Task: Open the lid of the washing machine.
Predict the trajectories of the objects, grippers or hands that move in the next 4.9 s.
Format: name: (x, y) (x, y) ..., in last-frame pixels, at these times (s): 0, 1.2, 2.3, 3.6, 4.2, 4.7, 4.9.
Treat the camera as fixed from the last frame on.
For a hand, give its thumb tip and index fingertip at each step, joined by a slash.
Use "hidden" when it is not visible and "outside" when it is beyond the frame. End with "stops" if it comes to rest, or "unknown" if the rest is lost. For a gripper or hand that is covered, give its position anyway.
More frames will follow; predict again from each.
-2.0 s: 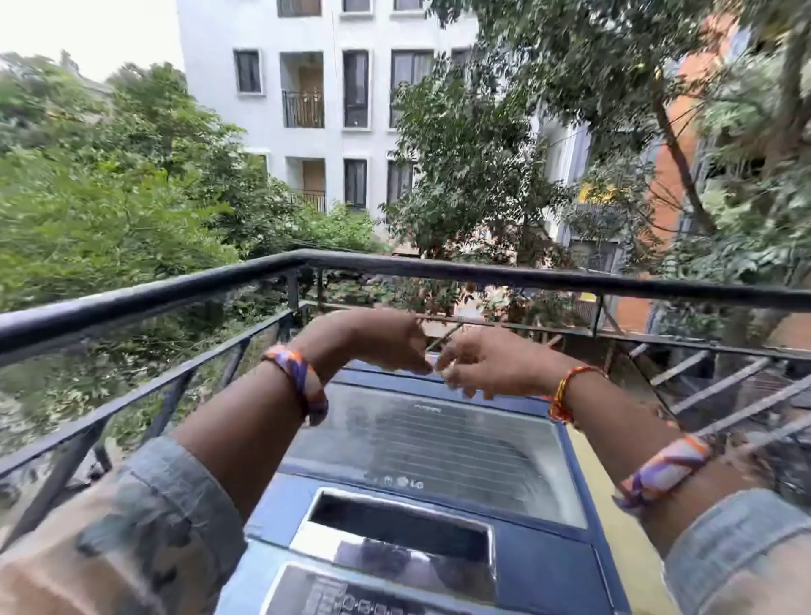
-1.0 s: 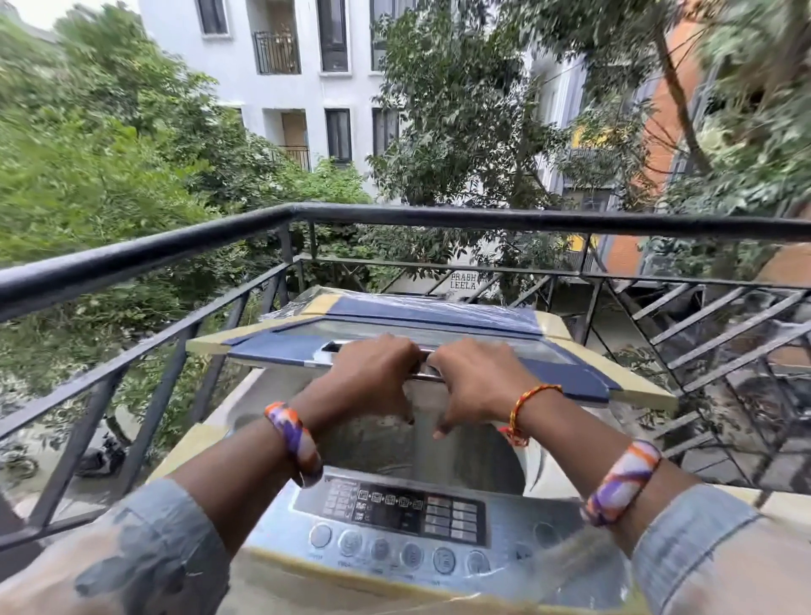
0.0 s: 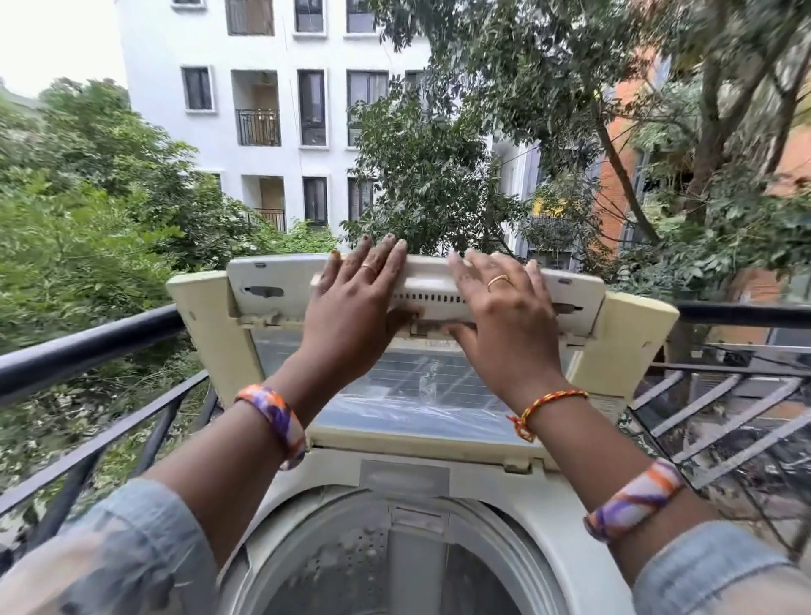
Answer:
left hand: (417, 301)/(402, 229) (411, 301)/(416, 229) (438, 291)/(406, 203) outside outside outside outside
right hand: (450, 320)/(457, 253) (464, 275)/(446, 228) (481, 320)/(477, 236) outside outside outside outside

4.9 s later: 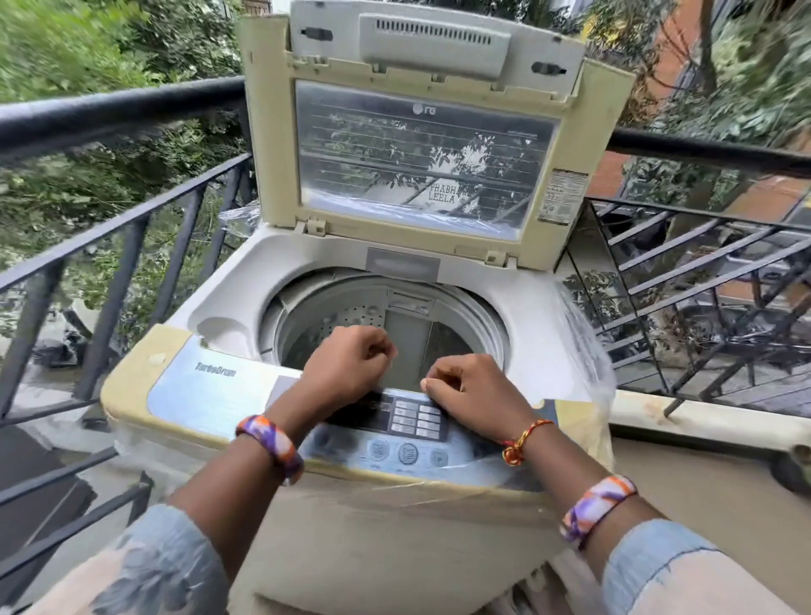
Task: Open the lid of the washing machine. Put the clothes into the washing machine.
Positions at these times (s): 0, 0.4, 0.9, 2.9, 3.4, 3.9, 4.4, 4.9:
purple, orange and beige checked sheet: (539, 593) (539, 593) (629, 527) hidden outside (476, 292) (520, 377) (568, 399)
left hand: (389, 355)/(397, 360) (688, 400)/(692, 395) (652, 537)/(637, 518) unknown
right hand: (423, 380)/(430, 399) (702, 396)/(704, 410) (681, 531)/(655, 509) unknown

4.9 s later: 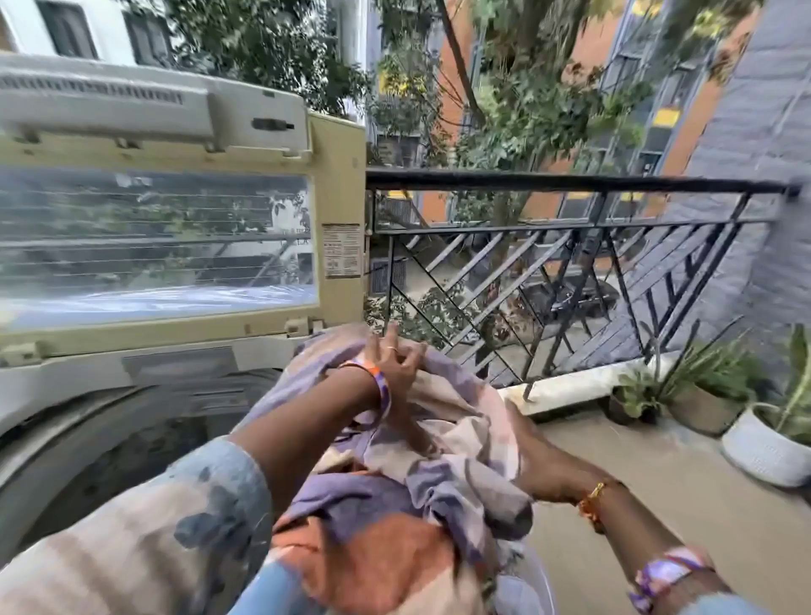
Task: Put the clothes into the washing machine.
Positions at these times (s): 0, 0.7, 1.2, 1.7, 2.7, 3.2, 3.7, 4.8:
purple, orange and beige checked sheet: (399, 476) (367, 461) (180, 473) (292, 456) (360, 435) (136, 377) (140, 537) (126, 506)
left hand: (424, 446)/(419, 336) (400, 371)/(396, 363) (90, 367)/(48, 368) (128, 480)/(142, 442) (386, 379)/(387, 357) (98, 346)/(113, 336) outside (125, 514)/(122, 448)
right hand: (472, 487)/(493, 390) (413, 433)/(415, 429) (149, 359)/(148, 317) (174, 446)/(166, 411) (423, 484)/(445, 392) unknown

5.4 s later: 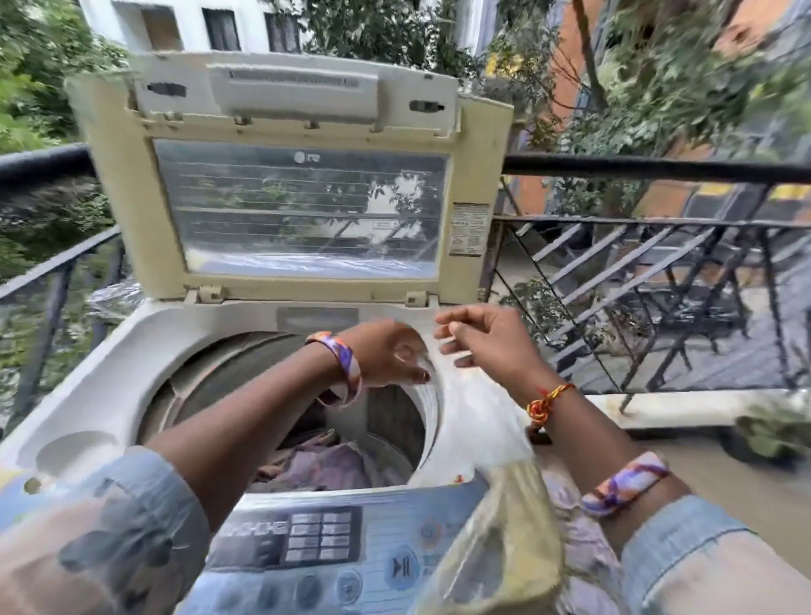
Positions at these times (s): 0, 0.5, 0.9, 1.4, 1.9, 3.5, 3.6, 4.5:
white sheet with brown pattern: (580, 545) (580, 545) (580, 545) (558, 546) (603, 516) (418, 412) (418, 412) (527, 405)
left hand: (427, 374)/(425, 354) (646, 464)/(625, 452) (556, 520)/(536, 525) (534, 516)/(521, 508) (596, 505)/(585, 460) unknown
right hand: (454, 325)/(437, 325) (669, 452)/(662, 445) (601, 589)/(591, 574) (557, 500)/(556, 480) (597, 494)/(591, 487) (368, 358)/(367, 323) (397, 343)/(394, 313) (525, 488)/(605, 423)

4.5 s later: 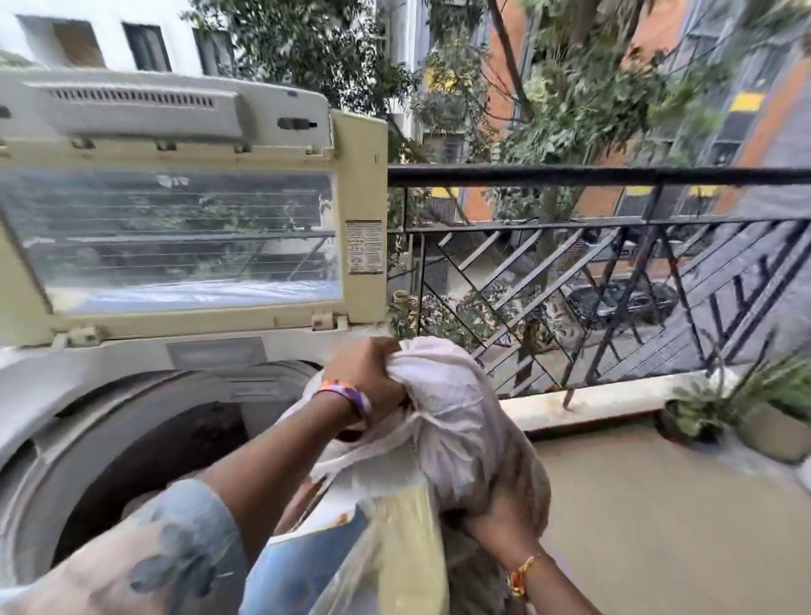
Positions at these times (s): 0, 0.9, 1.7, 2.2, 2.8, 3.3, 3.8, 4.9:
white sheet with brown pattern: (437, 425) (229, 442) (351, 444) (382, 432) (371, 441) (148, 363) (285, 460) (215, 504)
left hand: (404, 379)/(398, 373) (66, 502)/(69, 442) (342, 452)/(344, 368) (408, 429)/(408, 349) (404, 425)/(377, 331) (113, 318)/(102, 266) (124, 472)/(125, 434) (186, 525)/(192, 483)
right hand: (441, 512)/(518, 434) (174, 410)/(173, 349) (443, 497)/(469, 390) (426, 437)/(449, 374) (414, 358)/(405, 341) (152, 306)/(124, 223) (360, 419)/(369, 385) (226, 490)/(228, 478)

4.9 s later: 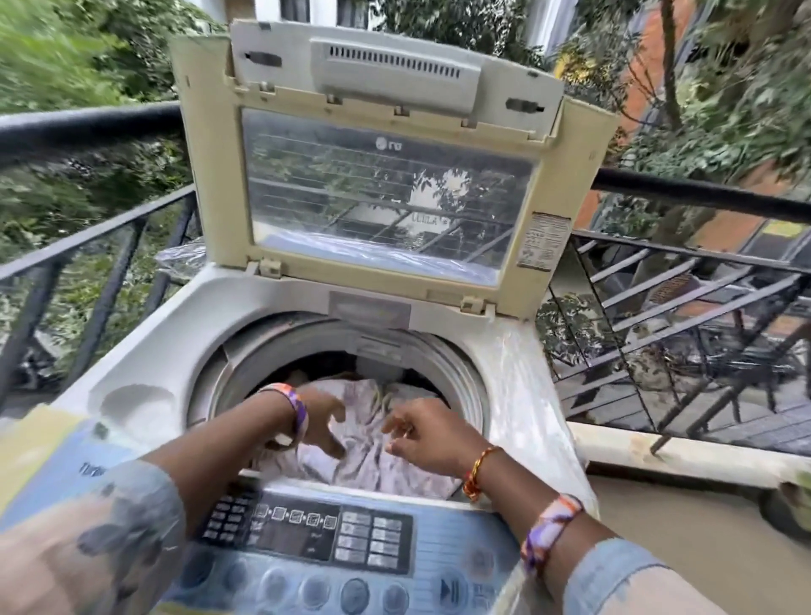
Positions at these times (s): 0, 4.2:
left hand: (342, 455)/(340, 418) (423, 303)/(438, 253)
right hand: (386, 438)/(383, 426) (791, 39)/(800, 12)

